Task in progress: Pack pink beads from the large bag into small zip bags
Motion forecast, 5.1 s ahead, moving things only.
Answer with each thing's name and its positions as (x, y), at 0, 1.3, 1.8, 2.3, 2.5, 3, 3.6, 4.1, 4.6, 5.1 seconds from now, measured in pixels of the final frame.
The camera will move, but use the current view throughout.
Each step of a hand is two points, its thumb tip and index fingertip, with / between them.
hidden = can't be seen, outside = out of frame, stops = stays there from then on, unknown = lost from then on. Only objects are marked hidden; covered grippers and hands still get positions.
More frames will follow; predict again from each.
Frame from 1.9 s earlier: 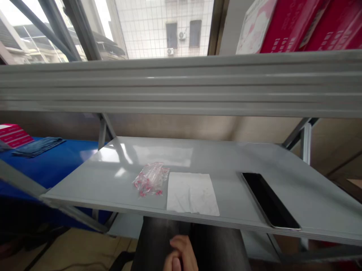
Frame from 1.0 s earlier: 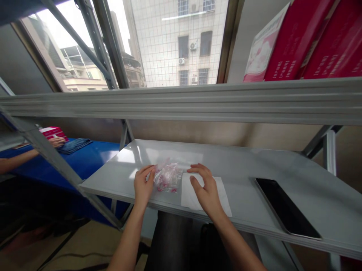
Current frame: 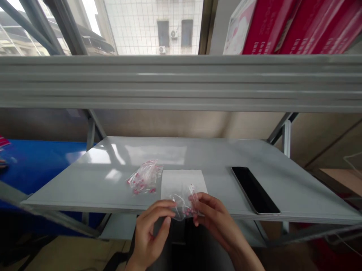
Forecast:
small clear zip bag: (183, 205) (175, 226) (178, 233) (181, 252) (181, 249) (184, 240) (175, 229) (172, 226) (183, 179) (189, 178)
right hand: (192, 202)/(189, 201) (179, 225)/(183, 231) (171, 270)/(182, 257) (179, 260)/(185, 257) (175, 258)/(184, 258) (187, 239)/(192, 244) (179, 242)/(176, 230) (189, 228)/(181, 232) (199, 167)/(193, 168) (200, 168)/(192, 168)

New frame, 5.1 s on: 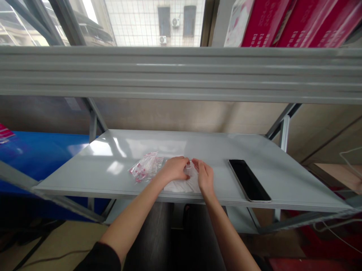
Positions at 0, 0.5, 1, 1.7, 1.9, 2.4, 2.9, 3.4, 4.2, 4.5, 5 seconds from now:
small clear zip bag: (188, 169) (191, 171) (193, 175) (192, 173) (187, 170) (193, 171) (182, 177) (185, 213) (185, 215) (181, 222) (178, 222)
left hand: (191, 171)/(189, 166) (192, 172)/(190, 165) (191, 176)/(194, 168) (185, 174)/(191, 171) (180, 176)/(187, 167) (189, 165)/(190, 170) (183, 182)/(182, 166) (178, 202)/(177, 214) (174, 215)/(172, 229) (175, 219)/(174, 234) (168, 219)/(169, 232)
right hand: (199, 160)/(192, 161) (198, 160)/(190, 161) (200, 159)/(190, 160) (204, 158)/(191, 159) (203, 159)/(192, 159) (202, 161)/(194, 163) (190, 184)/(194, 170) (196, 203)/(200, 212) (189, 219)/(185, 200) (185, 212)/(182, 222) (189, 209)/(191, 218)

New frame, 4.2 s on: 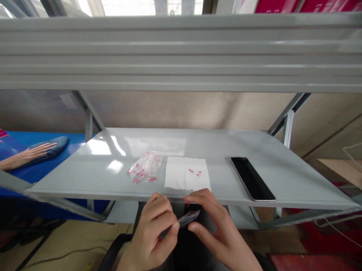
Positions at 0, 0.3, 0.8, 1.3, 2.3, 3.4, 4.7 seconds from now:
small clear zip bag: (186, 221) (182, 228) (179, 228) (185, 228) (179, 219) (188, 153) (188, 153)
small clear zip bag: hidden hidden hidden hidden hidden (145, 165) (189, 230)
left hand: (174, 218)/(173, 234) (175, 223)/(174, 239) (167, 223)/(169, 237) (179, 218)/(183, 228) (170, 207)/(176, 218) (141, 174)/(141, 164) (155, 231)/(160, 234)
right hand: (191, 223)/(185, 202) (186, 215)/(183, 226) (190, 212)/(193, 221) (195, 213)/(191, 225) (188, 211)/(182, 217) (165, 166)/(150, 157) (193, 232)/(193, 233)

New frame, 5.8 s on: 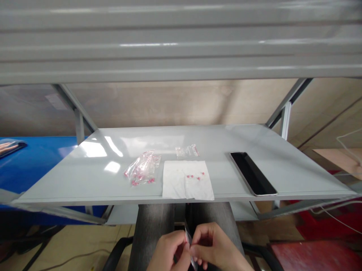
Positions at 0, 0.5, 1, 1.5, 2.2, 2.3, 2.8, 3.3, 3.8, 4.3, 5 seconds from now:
small clear zip bag: (190, 245) (186, 232) (190, 237) (189, 240) (189, 241) (190, 240) (188, 239) (183, 241) (182, 235) (178, 206) (175, 171)
left hand: (192, 244)/(192, 259) (180, 253)/(181, 261) (189, 245)/(190, 216) (195, 250)/(190, 224) (193, 252)/(193, 232) (190, 251)/(194, 229) (202, 258)/(193, 229) outside/(193, 236) (192, 256)/(191, 219) (185, 213)/(183, 191) (182, 177)/(183, 168)
right hand: (187, 254)/(194, 251) (199, 239)/(202, 245) (197, 237)/(200, 239) (196, 239)/(201, 241) (196, 239)/(207, 237) (198, 236)/(208, 235) (202, 241)/(194, 248) (192, 254)/(187, 267) (191, 239)/(189, 253) (215, 185)/(208, 179) (207, 157)/(201, 153)

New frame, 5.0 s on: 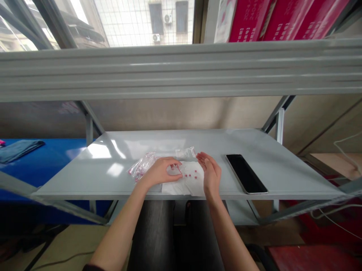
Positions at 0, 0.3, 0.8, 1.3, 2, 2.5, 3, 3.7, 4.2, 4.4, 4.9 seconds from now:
small clear zip bag: (174, 170) (177, 170) (181, 168) (184, 168) (178, 175) (182, 182) (181, 184) (183, 193) (180, 177) (179, 175) (174, 172)
left hand: (181, 175)/(181, 168) (181, 177)/(182, 169) (182, 173)/(184, 167) (184, 175)/(184, 168) (183, 178)/(186, 163) (186, 182)/(185, 162) (185, 187)/(181, 162) (182, 194)/(192, 175) (173, 181)/(167, 157) (169, 169)/(161, 154) (161, 161)/(164, 155)
right hand: (204, 158)/(198, 154) (200, 160)/(193, 158) (198, 159)/(190, 161) (196, 159)/(188, 161) (198, 169)/(197, 163) (179, 187)/(178, 182) (181, 185)/(178, 182) (187, 188)/(188, 187) (194, 174)/(188, 173) (190, 170)/(184, 167) (181, 175)/(177, 172)

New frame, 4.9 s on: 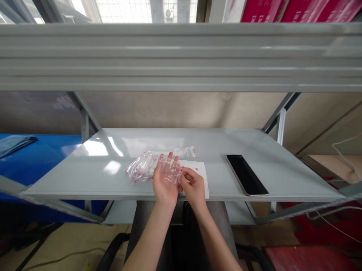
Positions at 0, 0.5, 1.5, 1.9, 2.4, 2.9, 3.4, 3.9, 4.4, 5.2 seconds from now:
small clear zip bag: (173, 172) (173, 170) (170, 171) (172, 171) (172, 171) (181, 170) (185, 170) (186, 171) (184, 167) (180, 167)
left hand: (160, 160)/(163, 154) (162, 161)/(162, 155) (159, 158)/(157, 156) (156, 156)/(156, 156) (153, 156)/(154, 155) (167, 156)/(166, 157) (179, 157)/(178, 156) (180, 160)/(179, 157) (179, 164)/(177, 157) (180, 165)/(179, 157)
right hand: (180, 175)/(176, 172) (180, 173)/(176, 169) (179, 172)/(176, 168) (181, 168)/(178, 165) (181, 169)/(179, 167) (196, 163)/(192, 162) (195, 168)/(191, 164) (197, 169)/(192, 164) (194, 172)/(187, 157) (192, 168)/(180, 150)

